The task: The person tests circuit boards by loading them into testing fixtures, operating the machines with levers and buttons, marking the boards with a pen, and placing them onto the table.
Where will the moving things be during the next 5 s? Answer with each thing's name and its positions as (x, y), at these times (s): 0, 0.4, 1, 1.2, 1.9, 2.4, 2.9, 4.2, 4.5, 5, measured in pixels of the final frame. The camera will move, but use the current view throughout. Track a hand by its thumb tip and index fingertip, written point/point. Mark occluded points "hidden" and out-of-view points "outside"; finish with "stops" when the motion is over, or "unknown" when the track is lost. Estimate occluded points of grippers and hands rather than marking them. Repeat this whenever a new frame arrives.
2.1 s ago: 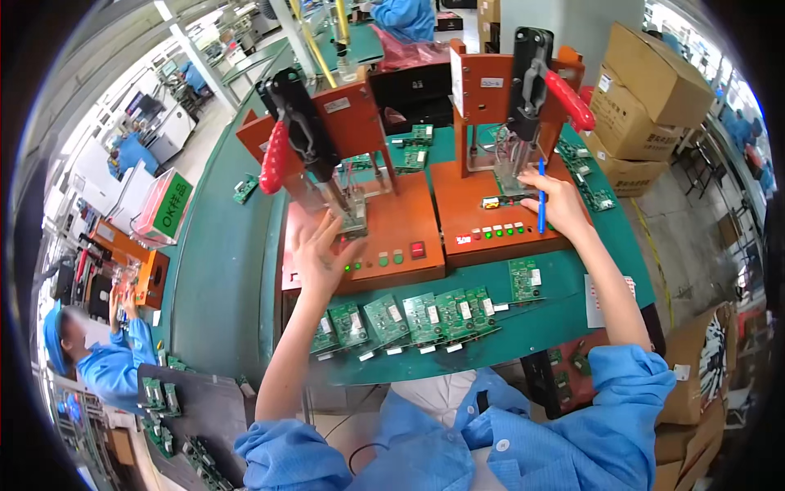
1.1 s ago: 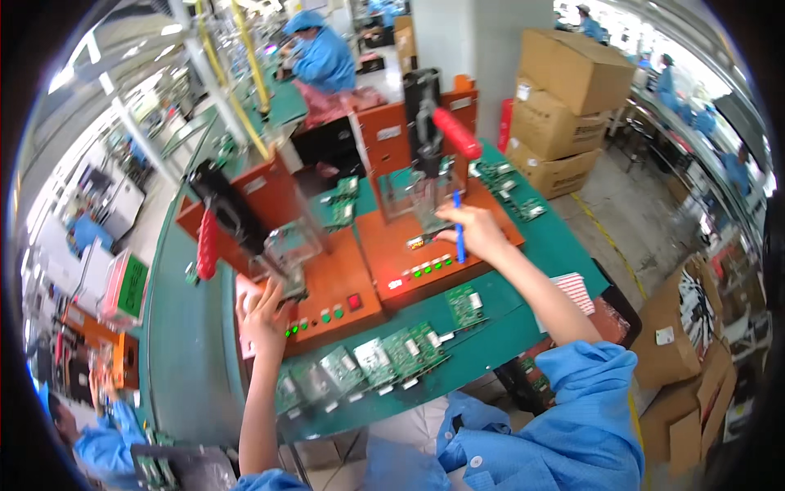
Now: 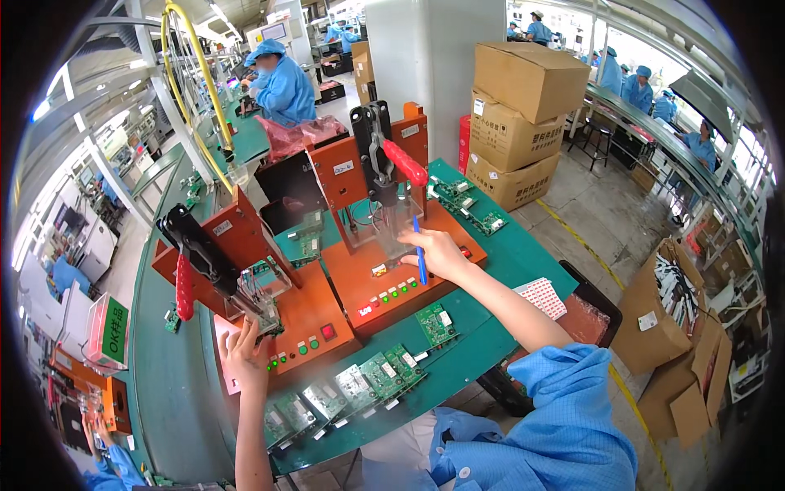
blue pen: (420, 250) (414, 251) (421, 249) (423, 248) (428, 244) (427, 245) (427, 248) (423, 252) (422, 247) (477, 269)
left hand: (263, 341)/(253, 320) (262, 343)/(251, 322) (265, 340)/(255, 320) (265, 340)/(254, 319) (266, 338)/(255, 320) (265, 339)/(254, 319) (263, 340)/(247, 321) (265, 339)/(246, 330) (266, 338)/(247, 323) (345, 344)/(329, 322)

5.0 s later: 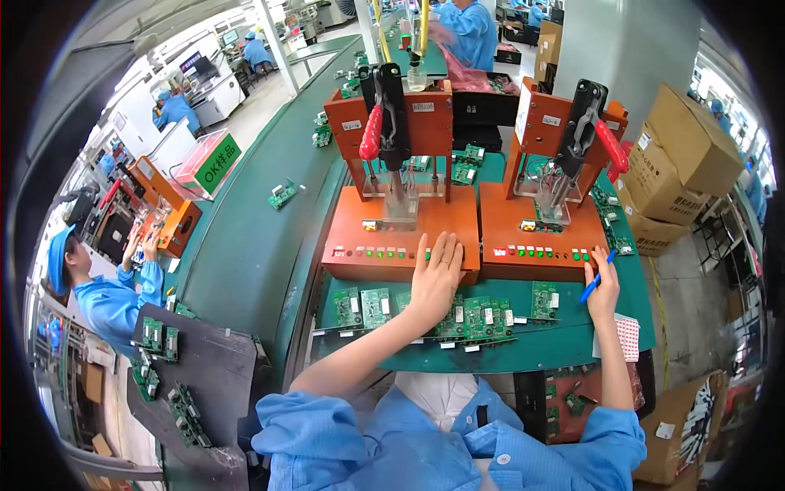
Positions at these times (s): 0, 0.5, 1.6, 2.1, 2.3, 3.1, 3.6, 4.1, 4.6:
blue pen: (597, 276) (626, 233) (588, 235) (574, 326) (572, 330) (580, 237) (631, 203) (628, 71) (627, 213)
red-handled clamp lever: (370, 131) (368, 132) (372, 44) (372, 44) (372, 44) (372, 44) (372, 44) (371, 45) (370, 136)
red-handled clamp lever: (611, 145) (612, 146) (583, 56) (583, 56) (583, 56) (583, 56) (583, 56) (597, 41) (609, 146)
green circuit board: (397, 215) (397, 215) (398, 211) (455, 217) stops
green circuit board: (551, 215) (551, 215) (554, 203) (490, 220) stops
green circuit board: (347, 307) (347, 307) (347, 307) (347, 307) (345, 307) (374, 217) (406, 207) (399, 212) (399, 212)
green circuit board: (545, 301) (545, 301) (545, 301) (545, 301) (546, 301) (551, 213) stops
left hand: (459, 273)/(459, 245) (387, 177)/(358, 141) (370, 228)/(368, 217) (324, 346)/(316, 317) (322, 346)/(318, 327) (349, 244)/(347, 235) (372, 227)/(376, 216) (359, 18)/(364, 37) (388, 177)/(383, 151)
right hand: (588, 266)/(595, 253) (615, 211)/(632, 184) (562, 224)/(566, 223) (558, 324)/(562, 313) (554, 328)/(556, 321) (559, 230)/(559, 230) (613, 175)/(610, 178) (600, 47)/(590, 43) (598, 186)/(606, 171)

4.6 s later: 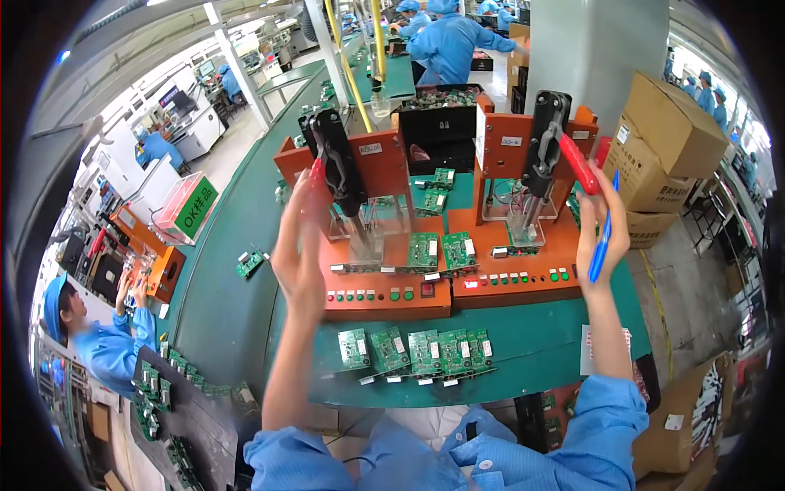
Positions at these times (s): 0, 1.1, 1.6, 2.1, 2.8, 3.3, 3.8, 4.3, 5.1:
blue pen: (604, 233) (563, 286) (506, 235) (483, 239) (516, 251) (524, 310) (516, 354) (417, 390) (442, 369)
green circuit board: (422, 252) (422, 250) (425, 251) (424, 251) (377, 297) outside hidden hidden hidden
green circuit board: (457, 252) (457, 252) (457, 252) (457, 252) (411, 286) outside hidden hidden hidden
green circuit board: (250, 263) (250, 263) (250, 263) (250, 263) (250, 263) (250, 263) (250, 263) (255, 281) (350, 344)
left hand: (333, 234)/(326, 206) (435, 281)/(427, 267) (442, 282)/(434, 274) (443, 284)/(436, 272) (392, 318)/(385, 300) outside (139, 356)/(134, 354) (255, 274)/(242, 274) (339, 369)/(340, 355)
right hand: (569, 207)/(577, 190) (551, 256)/(542, 247) (482, 212)/(483, 234) (454, 219)/(457, 238) (494, 226)/(487, 236) (497, 298)/(500, 304) (491, 346)/(492, 341) (393, 397)/(398, 377) (429, 358)/(431, 351)

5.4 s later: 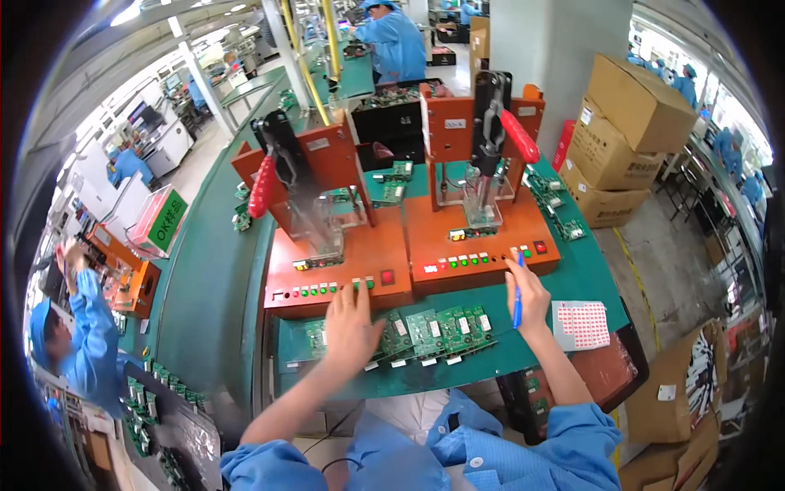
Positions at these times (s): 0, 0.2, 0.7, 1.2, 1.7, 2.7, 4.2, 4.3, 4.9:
blue pen: (518, 292) (521, 295) (519, 293) (517, 291) (519, 293) (522, 295) (497, 234) (497, 234) (489, 233)
left hand: (377, 321)/(360, 280) (383, 323)/(357, 283) (387, 320)/(357, 285) (387, 321)/(356, 285) (388, 322)/(357, 286) (391, 322)/(359, 286) (314, 269)/(322, 246) stops
right hand: (510, 275)/(510, 262) (516, 280)/(516, 264) (515, 280)/(517, 264) (512, 281)/(516, 262) (513, 281)/(517, 262) (517, 280)/(520, 261) (477, 237)/(486, 212) stops

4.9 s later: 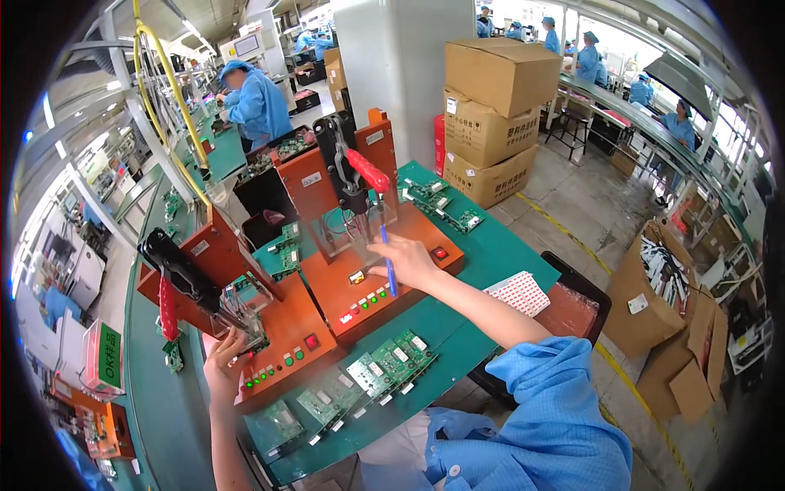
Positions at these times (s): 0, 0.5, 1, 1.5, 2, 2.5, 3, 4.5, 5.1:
blue pen: (388, 260) (390, 261) (392, 260) (398, 257) (400, 257) (400, 257) (393, 258) (407, 249) (394, 255)
left hand: (246, 362)/(241, 335) (246, 362)/(241, 335) (247, 361)/(241, 335) (250, 358)/(245, 332) (255, 358)/(248, 331) (261, 351)/(245, 331) (259, 354)/(241, 336) (254, 355)/(244, 331) (253, 356)/(242, 334)
right hand: (374, 272)/(374, 247) (374, 271)/(374, 246) (374, 271)/(374, 247) (380, 267)/(379, 242) (384, 266)/(381, 240) (390, 263)/(376, 246) (386, 266)/(372, 248) (390, 263)/(380, 239) (382, 268)/(374, 246)

